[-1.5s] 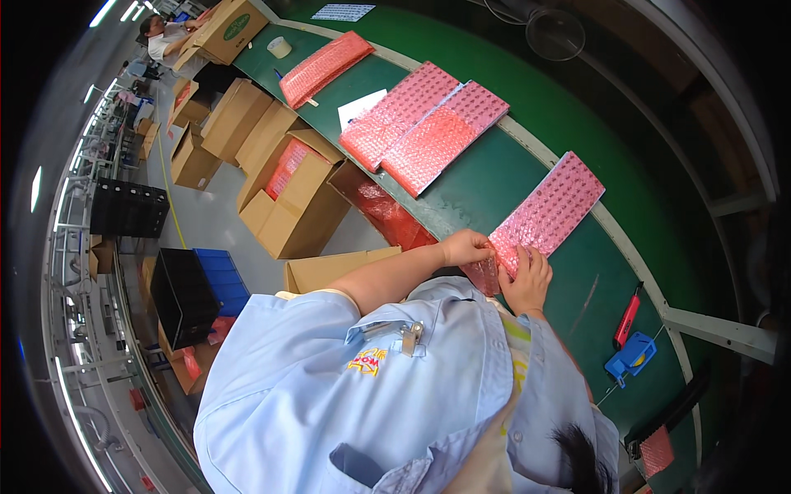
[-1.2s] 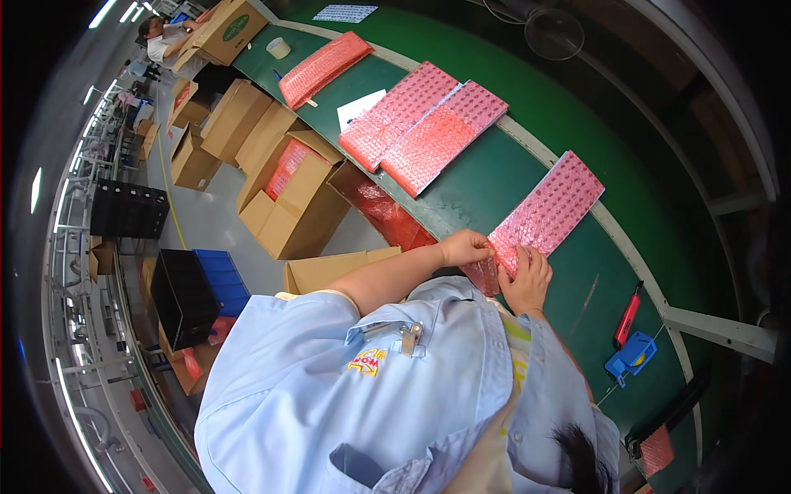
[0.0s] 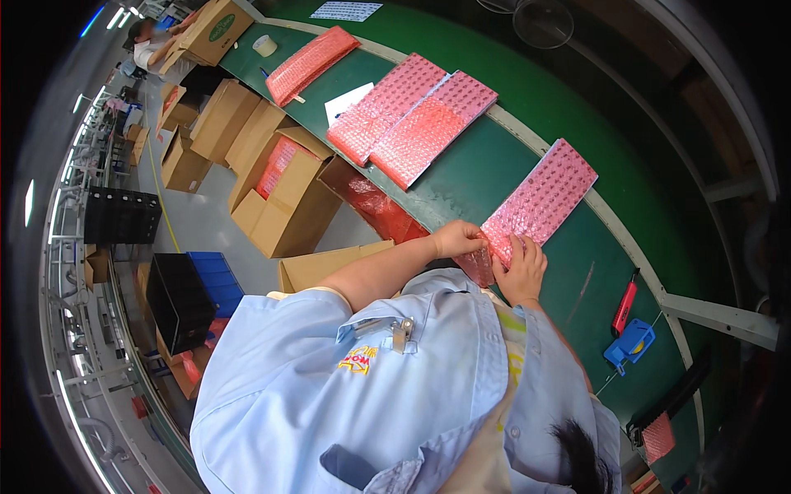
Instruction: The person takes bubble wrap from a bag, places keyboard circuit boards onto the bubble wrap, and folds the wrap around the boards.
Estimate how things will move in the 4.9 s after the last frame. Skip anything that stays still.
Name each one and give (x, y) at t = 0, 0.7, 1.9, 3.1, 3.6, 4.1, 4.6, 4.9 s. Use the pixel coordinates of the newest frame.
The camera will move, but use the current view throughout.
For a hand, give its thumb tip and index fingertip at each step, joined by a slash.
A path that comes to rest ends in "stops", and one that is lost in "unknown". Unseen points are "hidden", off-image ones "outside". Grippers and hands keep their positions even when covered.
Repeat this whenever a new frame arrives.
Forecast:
white keyboard circuit board: (346, 11) (346, 11) (346, 11) (346, 11) (346, 11) (346, 11) (346, 11) (412, 8)
left hand: (485, 244)/(483, 246) (490, 245)/(488, 244) (489, 245)/(490, 243) (471, 270)/(471, 267) (469, 260)/(473, 264) (475, 249)/(478, 244) (471, 250)/(473, 248) (467, 257)/(468, 253)

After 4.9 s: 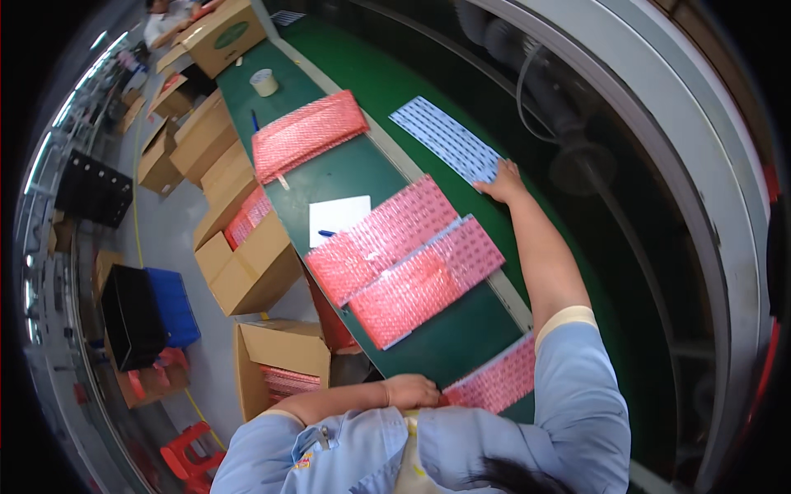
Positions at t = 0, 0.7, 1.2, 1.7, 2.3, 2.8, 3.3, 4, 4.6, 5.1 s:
stack of circuit boards in pink bubble wrap: (497, 379) (503, 374) (506, 371) (481, 367) (437, 403) (439, 401) (490, 379) (598, 383) (591, 383) (525, 377)
white keyboard circuit board: (447, 141) (456, 154) (493, 227) (511, 431) (504, 414) (515, 445) (545, 462) (588, 454) (543, 492) hidden
left hand: (427, 410)/(429, 405) (426, 410)/(436, 404) (430, 405)/(431, 402) (430, 402)/(430, 395) (419, 409)/(418, 407) (433, 398)/(431, 403) (431, 395)/(428, 398) (414, 375)/(420, 364) (385, 375)/(394, 371) (411, 392)/(403, 375)
right hand: (476, 187)/(501, 157) (495, 198)/(521, 177) (537, 216)/(545, 221) (498, 416)/(494, 408) (479, 400)/(474, 413) (557, 340)/(576, 332) (557, 346)/(553, 334) (683, 400)/(702, 370) (653, 387)/(677, 369) (520, 407)/(526, 404)

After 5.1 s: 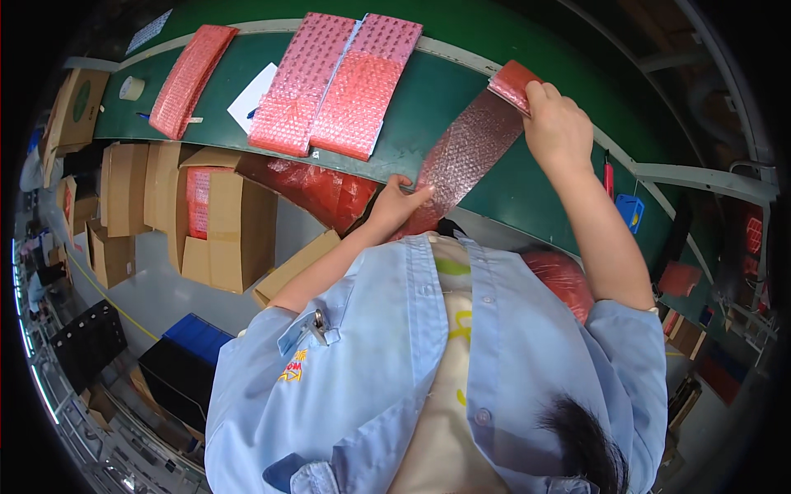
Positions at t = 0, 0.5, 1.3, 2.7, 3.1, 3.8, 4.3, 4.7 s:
stack of circuit boards in pink bubble wrap: (517, 90) (506, 100) (485, 113) (493, 114) (491, 113) (503, 114) stops
left hand: (428, 189)/(411, 185) (434, 190)/(404, 172) (389, 186)/(398, 189) (350, 209)/(351, 197) (369, 232)/(370, 235) (409, 233)/(409, 238) (414, 230)/(413, 231) (404, 226)/(403, 228)
right hand: (533, 108)/(536, 99) (505, 135)/(509, 121) (443, 160)/(455, 139) (452, 169)/(461, 144) (454, 167)/(465, 142) (473, 176)/(481, 153) (471, 183)/(478, 161) (471, 170)/(475, 147)

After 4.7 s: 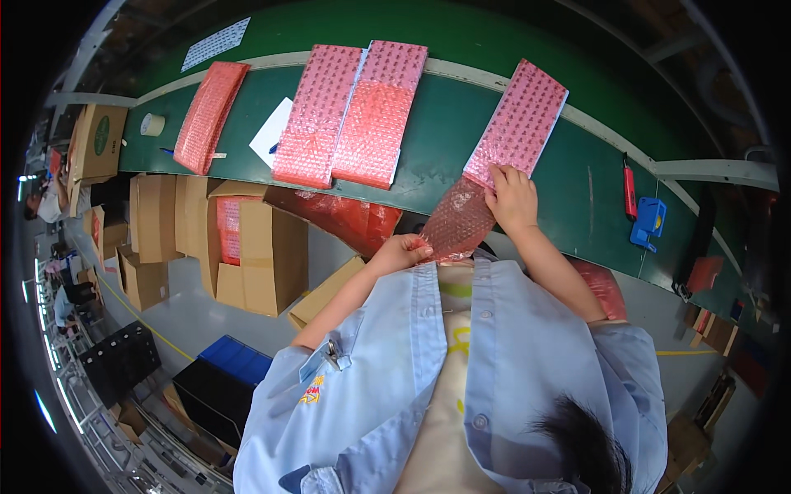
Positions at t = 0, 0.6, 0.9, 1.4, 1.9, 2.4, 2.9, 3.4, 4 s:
stack of circuit boards in pink bubble wrap: (517, 125) (523, 112) (524, 116) (527, 107) (526, 113) (525, 115) (520, 122) (539, 133) (542, 143)
left hand: (430, 250)/(429, 252) (420, 222)/(420, 228) (424, 224)/(425, 229) (436, 212)/(435, 216) (438, 193)/(435, 198) (438, 194)/(433, 198) (483, 172)/(472, 180) (492, 188)/(479, 178) (493, 195)/(478, 182)
right hand: (491, 190)/(493, 166) (504, 145)/(509, 133) (552, 93)/(565, 85) (481, 161)/(487, 126) (502, 113)/(519, 89) (526, 108)/(543, 92) (546, 82)/(542, 78) (578, 106)/(571, 87) (577, 117)/(572, 102)

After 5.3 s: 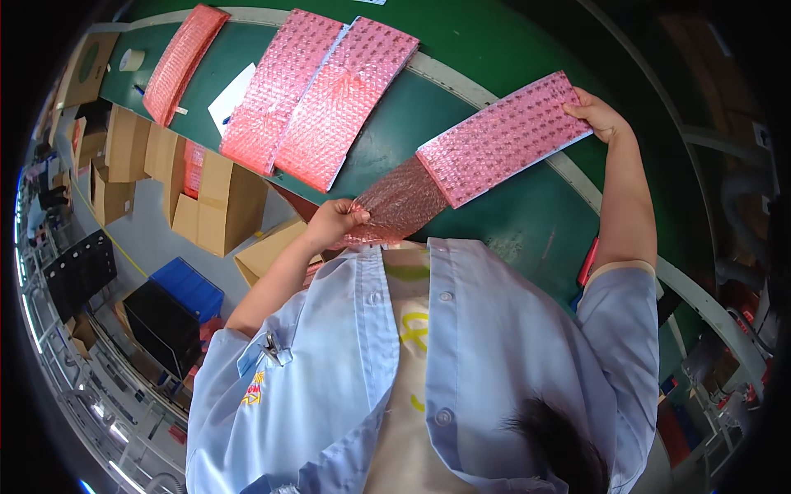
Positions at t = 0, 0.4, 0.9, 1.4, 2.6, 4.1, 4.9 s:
stack of circuit boards in pink bubble wrap: (504, 137) (498, 156) (499, 147) (503, 145) (476, 171) (425, 199) (475, 169)
white keyboard circuit board: (373, 1) (373, 1) (373, 1) (373, 1) (519, 42) (499, 161) (519, 153)
left hand: (367, 213)/(364, 219) (360, 211)/(364, 212) (380, 201)/(377, 208) (383, 198)/(382, 212) (385, 197)/(380, 208) (392, 195)/(387, 208) (417, 186)/(422, 193)
right hand: (563, 104)/(556, 91) (559, 130)/(552, 116) (427, 180)/(439, 142) (439, 167)/(445, 136) (551, 116)/(547, 111) (547, 143)/(571, 138) (570, 123)/(556, 107)

